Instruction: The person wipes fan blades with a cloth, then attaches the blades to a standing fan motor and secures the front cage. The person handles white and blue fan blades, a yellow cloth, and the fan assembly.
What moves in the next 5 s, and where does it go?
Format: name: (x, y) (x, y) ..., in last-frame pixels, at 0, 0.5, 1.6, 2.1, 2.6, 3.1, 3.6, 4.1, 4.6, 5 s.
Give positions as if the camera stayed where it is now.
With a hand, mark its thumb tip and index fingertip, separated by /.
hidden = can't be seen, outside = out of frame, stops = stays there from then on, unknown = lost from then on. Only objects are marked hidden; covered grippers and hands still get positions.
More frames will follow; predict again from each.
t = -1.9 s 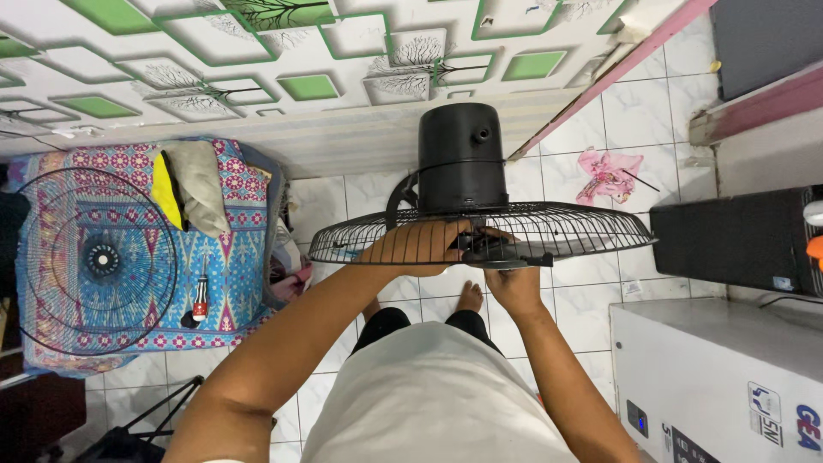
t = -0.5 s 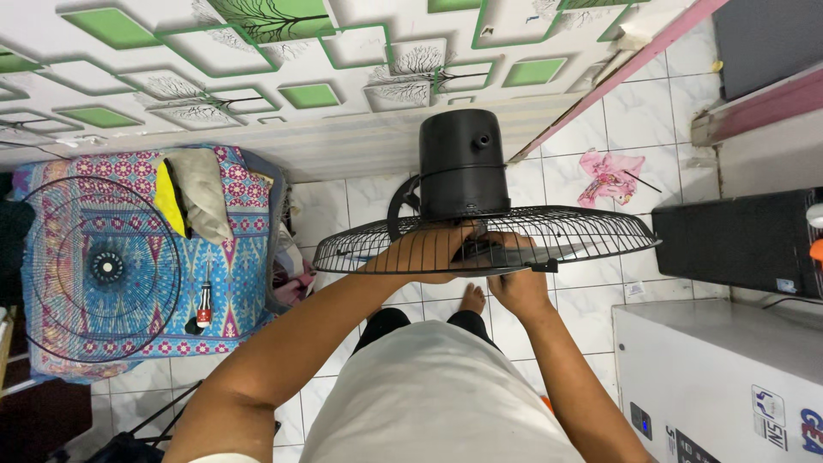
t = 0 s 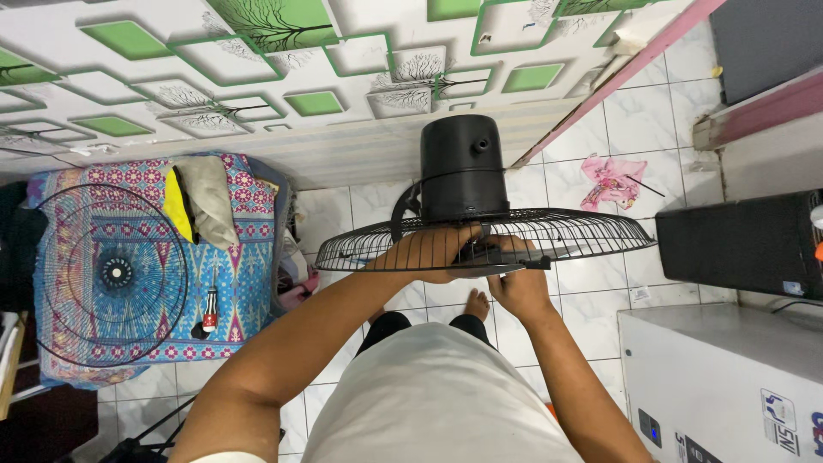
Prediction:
blue and white fan blade assembly: (481, 253) (479, 254) (475, 258) (468, 258) (472, 263) (482, 284) (467, 313) (463, 308) stops
left hand: (477, 275)/(477, 236) (477, 284)/(478, 241) (463, 280)/(463, 229) (445, 265)/(445, 253) (439, 259)/(442, 247) (445, 283)/(448, 264) (428, 314)/(430, 302) (429, 297)/(431, 293) (430, 288)/(436, 282) (430, 288)/(436, 281)
right hand: (485, 263)/(489, 245) (485, 266)/(483, 246) (468, 271)/(474, 241) (461, 269)/(464, 245) (460, 275)/(467, 252) (464, 287)/(462, 267) (503, 333)/(506, 311) (522, 339)/(528, 320) stops

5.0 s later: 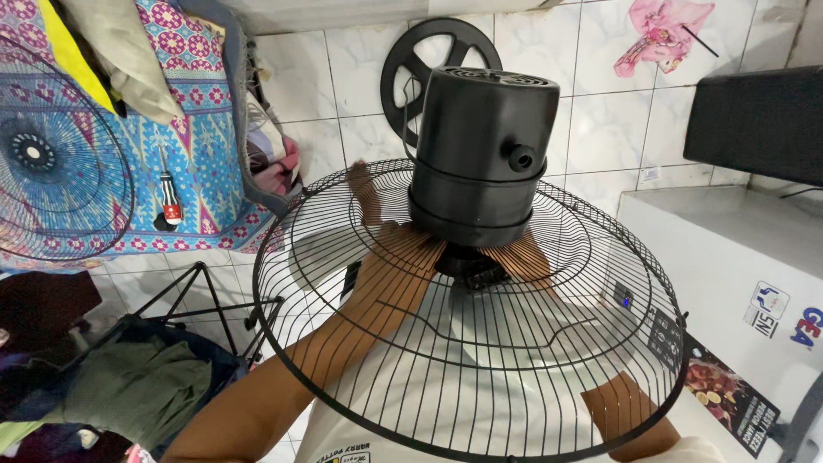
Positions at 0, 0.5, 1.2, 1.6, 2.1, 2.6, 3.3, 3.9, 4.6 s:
blue and white fan blade assembly: (468, 268) (466, 267) (474, 254) (478, 239) (476, 236) (473, 220) stops
left hand: (433, 258)/(440, 246) (436, 261)/(448, 238) (421, 305)/(433, 282) (438, 264)/(442, 236) (462, 251)/(458, 225) (468, 246)/(464, 209) (466, 255)/(450, 212) (470, 243)/(448, 201) (469, 237)/(437, 194)
right hand: (529, 286)/(541, 265) (525, 283)/(539, 261) (518, 266)/(533, 245) (509, 256)/(525, 233) (472, 243)/(483, 217) (471, 235)/(486, 203) (475, 235)/(492, 195) (479, 230)/(493, 201) (471, 236)/(494, 202)

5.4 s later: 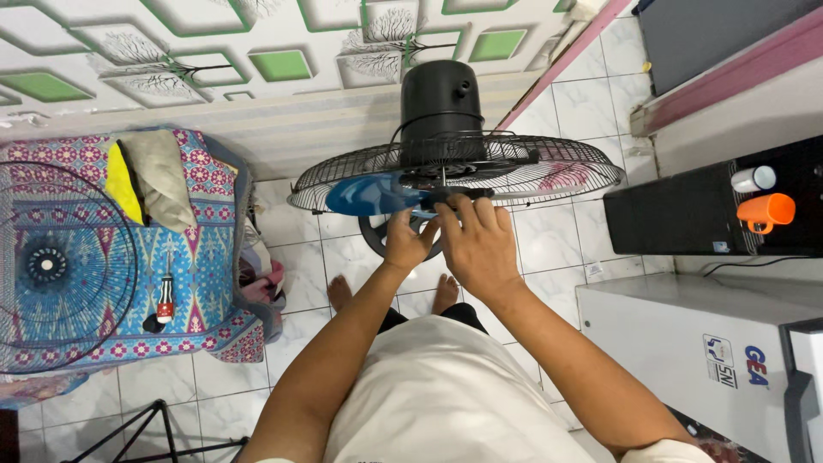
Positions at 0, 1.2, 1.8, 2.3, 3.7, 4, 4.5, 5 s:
blue and white fan blade assembly: (437, 201) (446, 209) (447, 217) (446, 215) (451, 228) (443, 268) (452, 261) (456, 265)
left hand: (442, 219)/(428, 202) (443, 225)/(425, 205) (444, 234)/(434, 189) (440, 229)/(426, 205) (416, 163)/(431, 146) (405, 148)/(420, 130) (426, 199)/(418, 208) (446, 199)/(437, 212)
right hand: (448, 228)/(441, 200) (452, 230)/(460, 198) (450, 233)/(456, 200) (450, 229)/(455, 192) (443, 249)/(450, 222) (453, 289)/(440, 252) (464, 267)/(459, 247) (465, 269)/(465, 252)

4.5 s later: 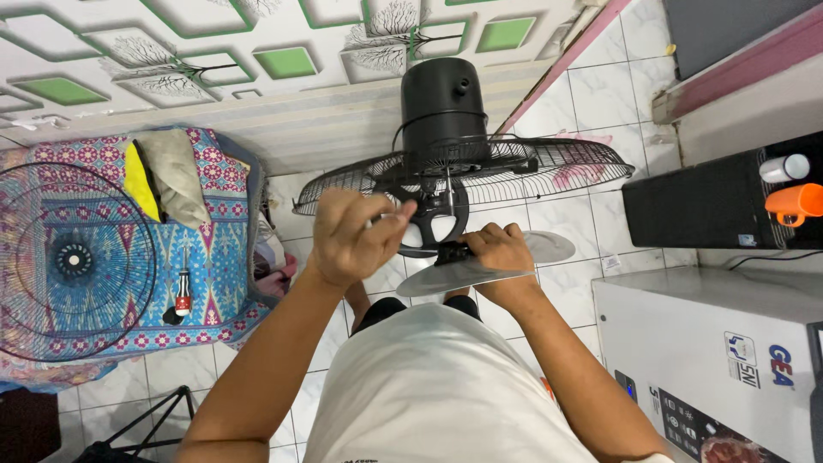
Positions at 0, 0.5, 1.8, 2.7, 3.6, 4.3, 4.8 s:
left hand: (418, 201)/(407, 211) (450, 193)/(441, 207) (448, 194)/(449, 203) (432, 263)/(447, 245) (437, 289)/(441, 258) (434, 271)/(432, 244) (403, 240)/(431, 230)
right hand: (468, 263)/(463, 243) (469, 266)/(469, 248) (473, 255)/(474, 238) (480, 255)/(475, 238) (464, 284)/(478, 242) (455, 266)/(457, 246) (479, 243)/(467, 242)

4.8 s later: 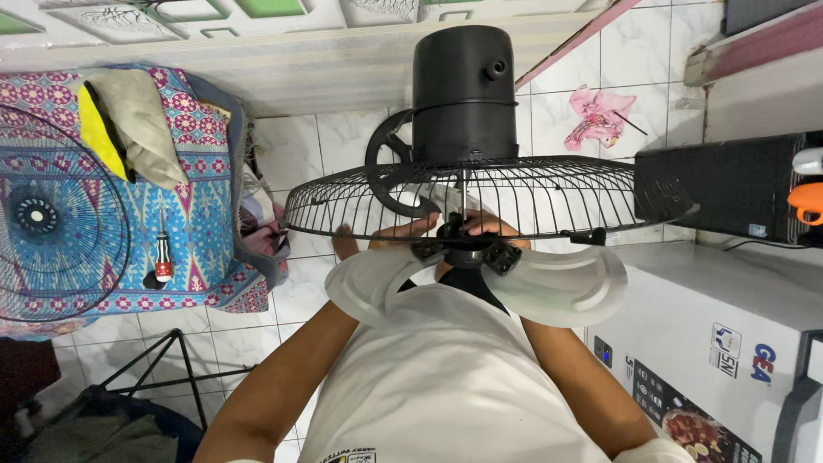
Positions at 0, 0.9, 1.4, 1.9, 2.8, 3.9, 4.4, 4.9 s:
blue and white fan blade assembly: (464, 247) (468, 238) (469, 236) (466, 234) (463, 224) stops
left hand: (405, 226)/(436, 216) (434, 236)/(425, 195) (455, 247)/(450, 209) (460, 244)/(449, 205) (454, 235)/(447, 193) stops
right hand: (488, 236)/(475, 234) (475, 245)/(474, 226) (470, 243)/(473, 225) (470, 245)/(477, 227) (459, 237)/(470, 215) (455, 234)/(468, 206) (462, 237)/(470, 198) (456, 236)/(464, 199)

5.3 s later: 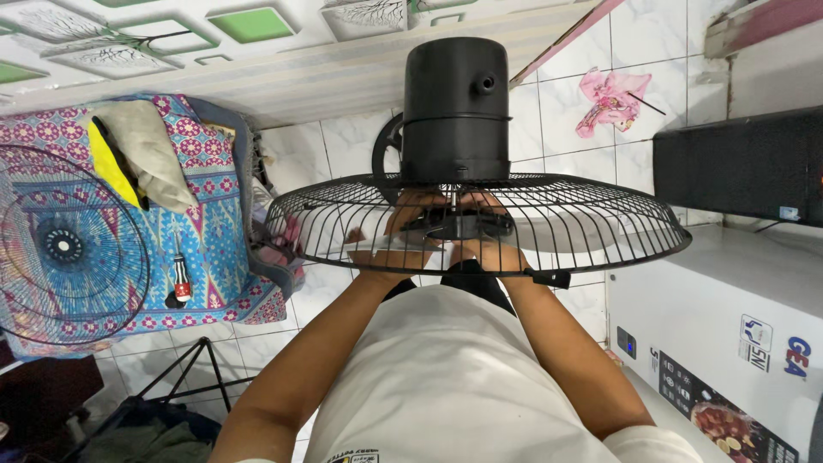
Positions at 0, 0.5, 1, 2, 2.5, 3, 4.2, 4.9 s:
blue and white fan blade assembly: (454, 224) (452, 220) (457, 220) (450, 184) (453, 172) (458, 182) stops
left hand: (447, 236)/(442, 201) (442, 227)/(441, 206) (443, 233)/(442, 200) (445, 199)/(442, 182) (451, 198)/(439, 154) (451, 228)/(449, 210) (450, 205)/(444, 162) (417, 261)/(376, 224)
right hand: (452, 238)/(460, 204) (451, 234)/(457, 204) (460, 239)/(467, 203) (455, 200)/(466, 170) (453, 187)/(461, 160) (457, 197)/(470, 167) (469, 202)/(482, 188) (469, 207)/(487, 195)

